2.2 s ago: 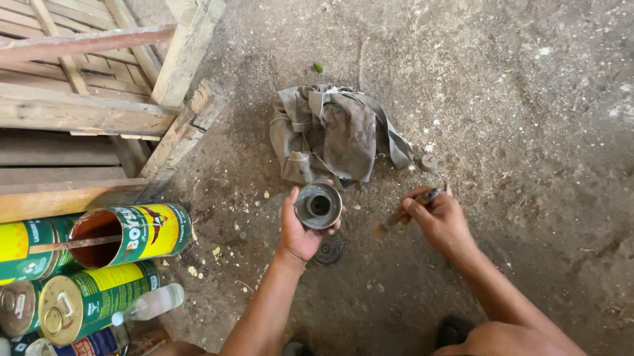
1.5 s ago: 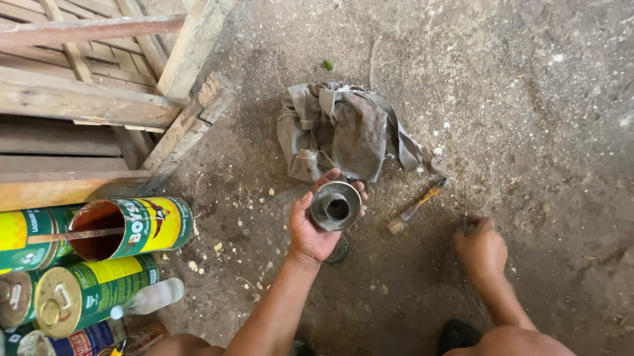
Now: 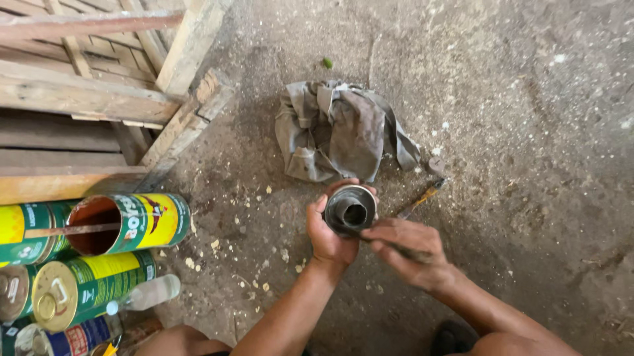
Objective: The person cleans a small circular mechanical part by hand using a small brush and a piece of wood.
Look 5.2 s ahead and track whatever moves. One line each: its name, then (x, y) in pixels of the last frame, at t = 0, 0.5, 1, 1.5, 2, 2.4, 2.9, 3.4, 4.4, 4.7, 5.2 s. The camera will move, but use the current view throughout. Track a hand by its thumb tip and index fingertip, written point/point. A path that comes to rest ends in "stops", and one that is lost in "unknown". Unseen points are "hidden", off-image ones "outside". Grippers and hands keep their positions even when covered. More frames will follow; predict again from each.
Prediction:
round metal cup-shaped part: (350, 211) (342, 208) (347, 208) (334, 198) (356, 205) (351, 199) (362, 198) (354, 196) (351, 187) (346, 187) (360, 195)
small worn brush with yellow handle: (417, 204) (417, 204) (417, 204) (417, 204) (426, 209) (472, 191) (448, 192) (432, 206) (428, 220) stops
flat pointed scraper blade: (396, 247) (410, 249) (403, 266) (472, 212) (505, 211) (505, 211) (505, 211) (505, 211) (505, 211) (507, 220) (521, 221)
left hand: (319, 194)/(351, 181) (316, 195)/(342, 180) (317, 193)/(343, 180) (307, 184)/(339, 173) (334, 198)/(354, 170) (364, 229)/(353, 174) (381, 233)/(360, 168) (373, 232)/(356, 172) (364, 224)/(343, 162) (359, 224)/(337, 159) (378, 233)/(359, 165)
right hand: (378, 247)/(371, 235) (374, 236)/(365, 225) (371, 242)/(361, 232) (453, 204)/(457, 217) (418, 197)/(436, 184) (455, 198)/(451, 191) (419, 205)/(410, 201) (406, 206)/(399, 202) (448, 220)/(475, 217) (479, 221)/(494, 216) (418, 205)/(398, 182)

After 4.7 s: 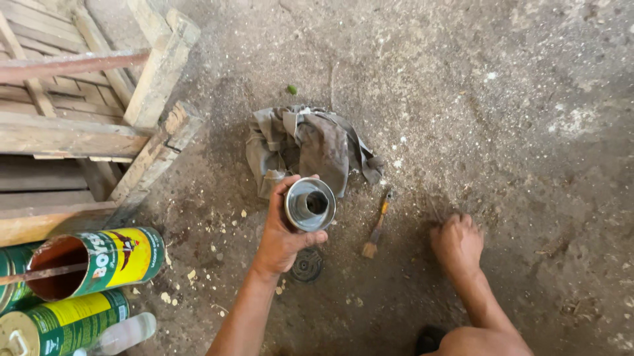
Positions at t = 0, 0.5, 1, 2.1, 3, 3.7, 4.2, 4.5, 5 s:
round metal cup-shaped part: (310, 205) (324, 212) (316, 213) (318, 217) (245, 209) (118, 235) (129, 227) (129, 230) (141, 227)
flat pointed scraper blade: (444, 222) (398, 214) (385, 218) (373, 211) (300, 304) outside outside outside outside
left hand: (325, 240)/(299, 179) (343, 246)/(321, 183) (338, 244)/(313, 185) (329, 250)/(315, 190) (266, 253)/(234, 172) (161, 271)/(88, 201) (178, 252)/(90, 200) (176, 253)/(88, 203) (185, 246)/(101, 202)
right hand: (439, 227)/(452, 221) (379, 217)/(358, 196) (367, 223)/(352, 212) (368, 210)/(360, 198) (393, 182)/(371, 168) (225, 192)/(225, 188) (156, 273)/(142, 276) (138, 298)/(98, 296) (150, 278)/(123, 272)

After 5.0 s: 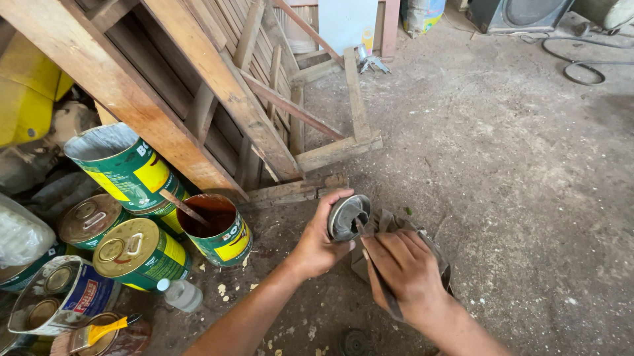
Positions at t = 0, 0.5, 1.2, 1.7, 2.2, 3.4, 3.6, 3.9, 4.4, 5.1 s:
round metal cup-shaped part: (349, 218) (347, 215) (351, 221) (345, 222) (346, 222) (335, 212) (343, 218) (350, 238) (335, 236) (340, 230)
flat pointed scraper blade: (378, 269) (386, 249) (401, 245) (387, 255) (383, 254) (408, 268) (389, 254) (406, 245) (413, 258) (369, 287)
left hand: (355, 246)/(350, 191) (355, 246)/(348, 190) (354, 256)/(352, 193) (346, 258)/(350, 193) (342, 256)/(349, 193) (320, 205)/(345, 187) (334, 215)/(352, 196) (356, 263)/(364, 223) (341, 260)/(348, 223) (331, 211)/(347, 208)
right hand: (372, 249)/(367, 235) (378, 237)/(372, 228) (387, 234)/(382, 222) (368, 249)/(365, 238) (368, 242)/(366, 242) (373, 245)/(376, 238) (365, 238)/(364, 231) (389, 242)/(381, 240) (402, 254)/(395, 250) (364, 275)/(357, 259)

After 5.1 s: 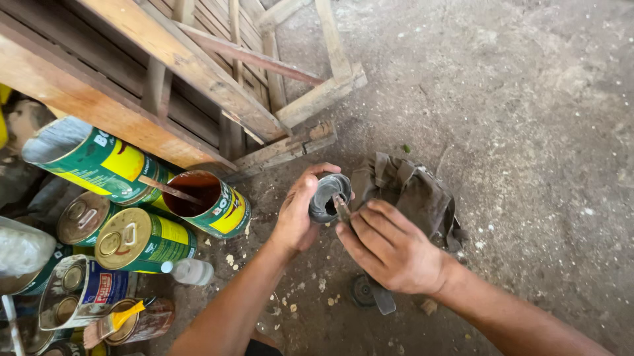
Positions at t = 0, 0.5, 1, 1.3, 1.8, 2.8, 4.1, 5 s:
round metal cup-shaped part: (330, 197) (329, 199) (321, 195) (324, 196) (327, 200) (331, 214) (333, 214) (336, 204)
flat pointed scraper blade: (364, 253) (357, 252) (368, 237) (366, 237) (367, 238) (374, 248) (376, 251) (369, 239)
left hand: (316, 179)/(336, 171) (314, 175)/(337, 177) (297, 166)/(328, 167) (302, 167)/(331, 171) (308, 170)/(338, 177) (328, 181)/(345, 201) (324, 182)/(347, 196) (326, 184)/(340, 177)
right hand: (358, 241)/(347, 226) (352, 250)/(335, 232) (353, 231)/(347, 222) (348, 229)/(341, 217) (350, 233)/(342, 221) (361, 242)/(347, 239) (365, 249)/(349, 236) (365, 230)/(361, 217)

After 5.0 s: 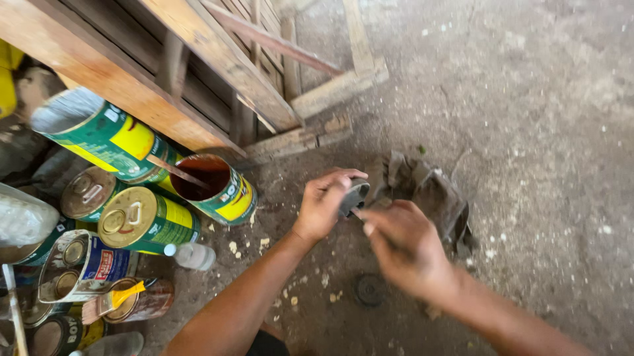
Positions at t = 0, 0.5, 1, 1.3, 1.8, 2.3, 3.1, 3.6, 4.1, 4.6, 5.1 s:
round metal cup-shaped part: (352, 198) (338, 211) (348, 201) (331, 194) (341, 195) (340, 195) (347, 197) (348, 203) (347, 212) (338, 201) (339, 202)
flat pointed scraper blade: (384, 236) (421, 208) (399, 230) (419, 207) (378, 242) (375, 256) (394, 242) (412, 227) (412, 239) (402, 266) (397, 252)
left hand: (343, 177)/(358, 171) (348, 222)/(343, 198) (340, 178)/(355, 175) (314, 169)/(344, 173) (324, 169)/(347, 177) (319, 168)/(357, 170) (323, 170)/(357, 170) (326, 176)/(358, 175) (336, 177)/(363, 191) (326, 173)/(357, 178) (325, 175)/(353, 173)
right hand: (380, 227)/(378, 213) (404, 215)/(401, 211) (385, 229)/(381, 218) (395, 213)/(387, 205) (376, 238)/(360, 228) (359, 232)/(355, 220) (376, 232)/(368, 220) (391, 217)/(391, 211) (384, 234)/(379, 225) (376, 252)/(371, 243) (378, 250)/(375, 243)

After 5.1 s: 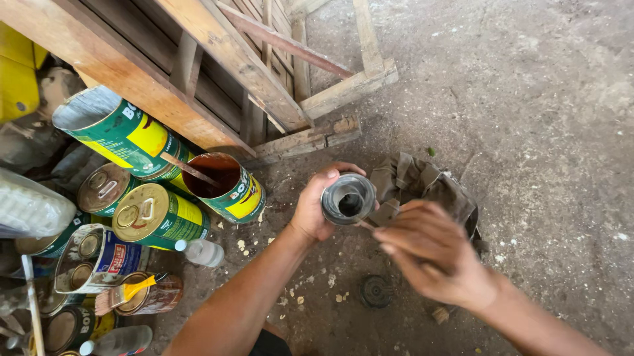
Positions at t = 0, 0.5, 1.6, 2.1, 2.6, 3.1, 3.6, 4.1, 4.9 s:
round metal cup-shaped part: (348, 199) (355, 202) (373, 187) (364, 196) (375, 209) (378, 225) (374, 219) (373, 204) (378, 253)
flat pointed scraper blade: (404, 249) (391, 245) (424, 239) (453, 219) (430, 213) (443, 224) (443, 219) (437, 211) (587, 321)
left hand: (334, 171)/(362, 171) (339, 172)/(367, 173) (375, 220)/(393, 179) (375, 217)/(371, 161) (386, 228)/(384, 169) (376, 242)/(397, 201) (375, 239)/(395, 186) (369, 229)/(389, 185) (390, 274)/(384, 231)
right hand: (385, 246)/(382, 239) (371, 236)/(364, 226) (397, 219)/(395, 214) (423, 213)/(418, 208) (402, 205)/(401, 201) (415, 235)/(413, 239) (409, 230)/(406, 222) (407, 209)/(403, 208) (565, 317)/(566, 305)

